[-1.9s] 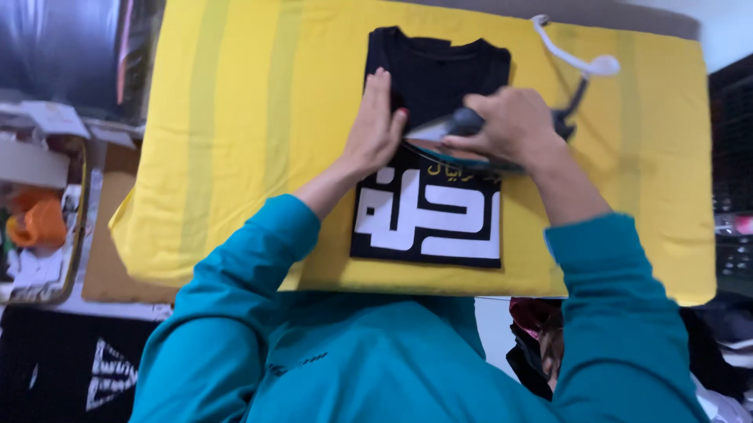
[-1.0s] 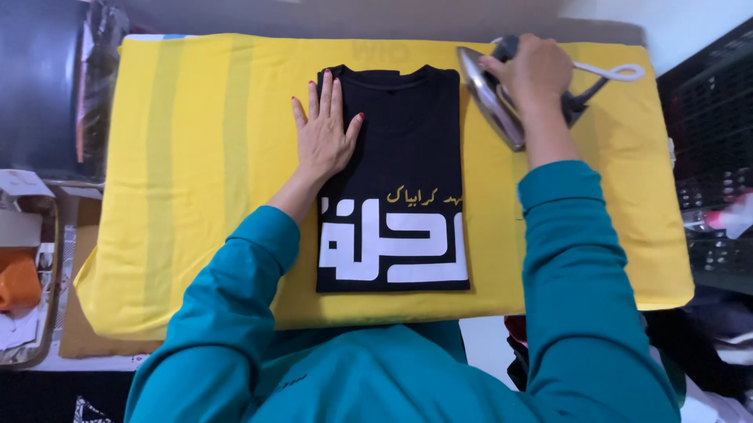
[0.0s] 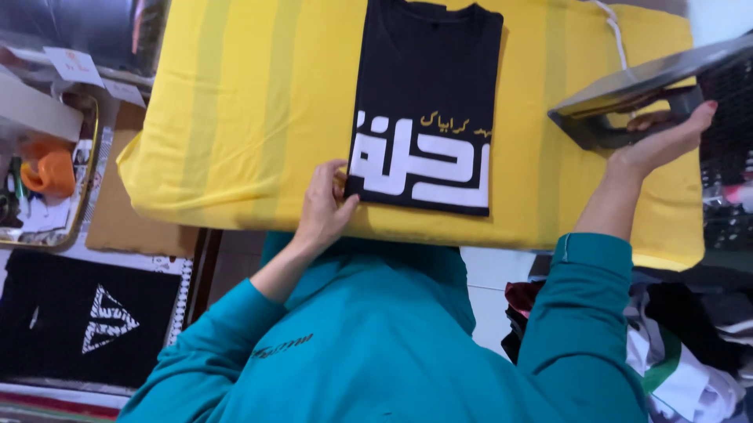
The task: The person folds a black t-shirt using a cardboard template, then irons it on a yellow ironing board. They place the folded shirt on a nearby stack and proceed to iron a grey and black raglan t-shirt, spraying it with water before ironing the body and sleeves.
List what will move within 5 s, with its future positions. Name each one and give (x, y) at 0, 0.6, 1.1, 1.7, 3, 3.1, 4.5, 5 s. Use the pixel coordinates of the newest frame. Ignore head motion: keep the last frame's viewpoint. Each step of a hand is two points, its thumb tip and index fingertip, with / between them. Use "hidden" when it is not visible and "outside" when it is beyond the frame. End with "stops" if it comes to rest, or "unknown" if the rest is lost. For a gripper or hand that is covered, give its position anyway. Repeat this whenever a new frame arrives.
black t-shirt with white Arabic lettering: (426, 108) (404, 109) (382, 109) (261, 171) outside outside (4, 372) outside
grey clothes iron: (647, 103) (591, 80) stops
left hand: (356, 196)/(346, 164) (337, 173)/(318, 151) (339, 151)/(355, 137) (236, 211)/(241, 188) outside/(103, 405) outside/(107, 410) (98, 421)/outside outside
right hand: (720, 108)/(676, 102) (348, 201)/(347, 146) (324, 184)/(306, 147) (263, 262)/(237, 219) (74, 334)/(63, 332) (56, 332)/(50, 330) outside (6, 330)/outside

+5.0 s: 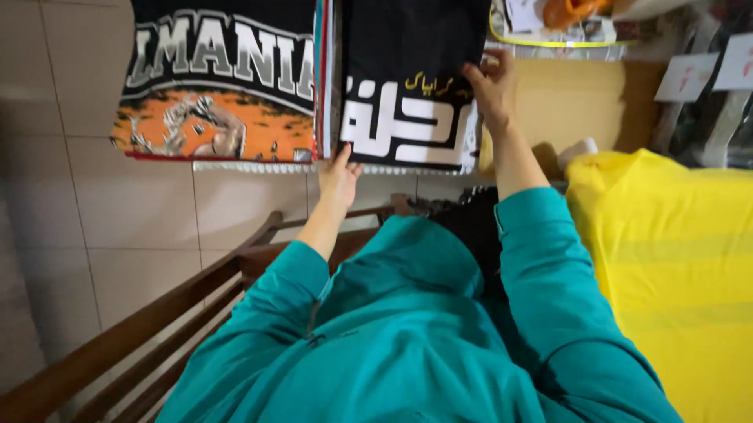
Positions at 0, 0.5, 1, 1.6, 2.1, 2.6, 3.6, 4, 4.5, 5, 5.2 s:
black t-shirt with white Arabic lettering: (412, 68) (398, 77) (401, 76) (430, 67) (453, 48) (464, 40) (569, 250) stops
left hand: (348, 149)/(340, 142) (343, 154)/(341, 147) (368, 155)/(326, 129) (367, 12)/outside (417, 15)/outside (497, 53)/(506, 4) (500, 140)/(475, 107) outside (675, 242)/(695, 204) outside outside
right hand: (465, 68)/(480, 50) (452, 114)/(467, 96) (441, 153)/(460, 130) (464, 158)/(481, 137) (473, 148)/(488, 126) (482, 146)/(483, 123) (629, 416)/outside outside outside outside outside

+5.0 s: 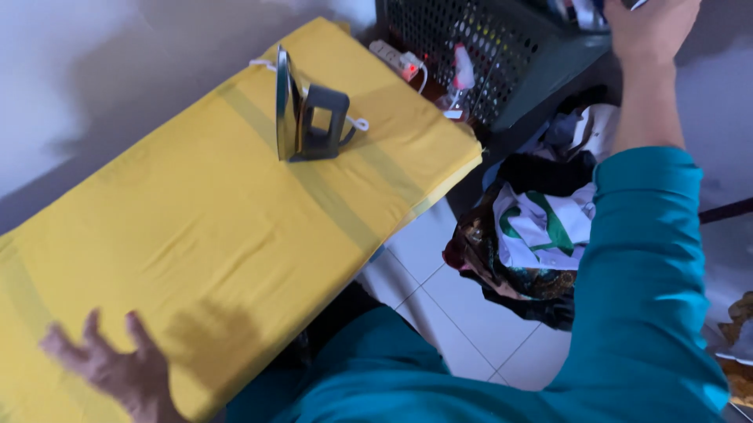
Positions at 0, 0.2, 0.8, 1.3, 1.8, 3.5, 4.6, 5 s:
grey and black raglan t-shirt: hidden hidden (667, 256) (253, 232) (212, 267) (9, 195) (140, 246) (140, 246)
clear spray bottle with pink nozzle: (459, 85) (459, 85) (459, 85) hidden hidden hidden (480, 80) (486, 73)
left hand: (132, 323)/(99, 326) (214, 281)/(199, 272) (457, 265)/(470, 263) (144, 312)/(163, 299) (170, 318)/(173, 296) outside (266, 316)/(233, 296) (261, 314)/(224, 293)
right hand: outside (638, 7)/outside (609, 200)/(607, 183) (315, 187)/(308, 174) (231, 310)/(213, 297) (222, 11)/(191, 8) (473, 87)/(495, 73) (478, 64)/(493, 58)

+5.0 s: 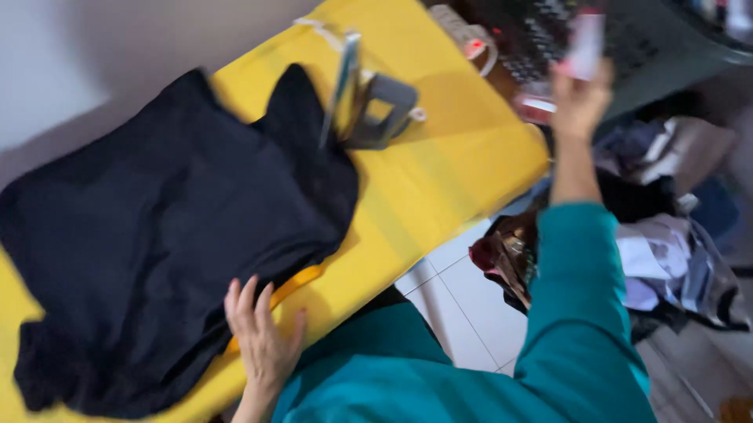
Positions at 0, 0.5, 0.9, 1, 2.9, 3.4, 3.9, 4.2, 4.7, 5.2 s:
grey and black raglan t-shirt: (177, 235) (177, 235) (177, 235) (177, 235) (178, 223) (187, 245) (192, 250) (202, 247) (160, 286) (173, 260)
clear spray bottle with pink nozzle: (565, 76) (404, 241) (277, 256) (277, 244) (289, 84) (253, 264) (353, 261) (352, 249) (333, 128) (238, 293)
left hand: (299, 310)/(266, 286) (293, 316)/(263, 302) (241, 356)/(197, 358) (240, 357)/(196, 360) outside (122, 372)/(116, 372) (150, 372)/(133, 371) (167, 367)/(138, 371) outside (31, 336)/(14, 334)
right hand: (562, 65)/(581, 62) (390, 233)/(382, 204) (256, 262)/(242, 253) (254, 249)/(245, 242) (245, 72)/(242, 16) (215, 280)/(209, 264) (330, 274)/(317, 248) (326, 263)/(321, 240) (283, 114)/(269, 85) (208, 307)/(193, 293)

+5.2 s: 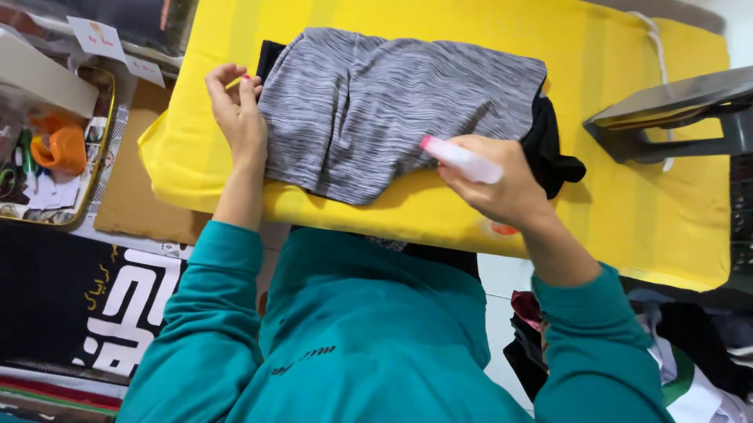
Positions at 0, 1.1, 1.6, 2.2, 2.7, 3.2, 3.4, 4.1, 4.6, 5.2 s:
grey and black raglan t-shirt: (394, 112) (394, 112) (394, 112) (394, 112) (394, 112) (394, 112) (394, 112) (387, 121) (386, 16) (388, 64)
clear spray bottle with pink nozzle: (482, 182) outside outside outside outside (743, 205) stops
left hand: (245, 78)/(235, 65) (482, 202)/(497, 174) (488, 244)/(508, 212) (484, 247)/(502, 211) (489, 244)/(510, 210) (351, 146)/(342, 118) (266, 137)/(247, 130) (266, 144)/(247, 140) unknown
right hand: (440, 172)/(440, 152) outside outside outside outside outside (590, 205)/(591, 205) (565, 153)/(562, 149) outside (674, 64)/(674, 56)

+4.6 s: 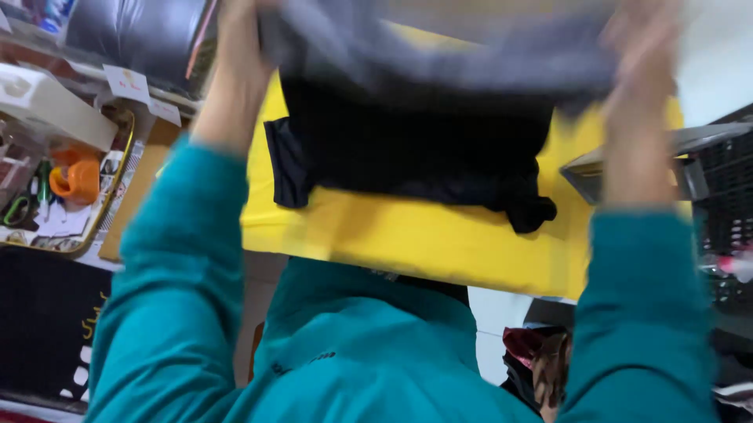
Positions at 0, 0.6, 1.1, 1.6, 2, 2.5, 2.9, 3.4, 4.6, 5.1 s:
grey clothes iron: (659, 167) (659, 167) (659, 167) (659, 167) (659, 167) (659, 167) (657, 145) (507, 169) (445, 116) (441, 94)
grey and black raglan t-shirt: (424, 94) (440, 144) (425, 147) (424, 146) (429, 134) (441, 120) (438, 111) (438, 111) (416, 121) (421, 122)
right hand: (597, 43)/(603, 22) (679, 152)/(679, 146) (525, 218)/(543, 204) (536, 116)/(556, 110) (566, 82)/(573, 81) (626, 217)/(638, 223) (688, 146)/(689, 139) (468, 168)/(507, 162) (416, 110)/(452, 97) (409, 81)/(450, 73)

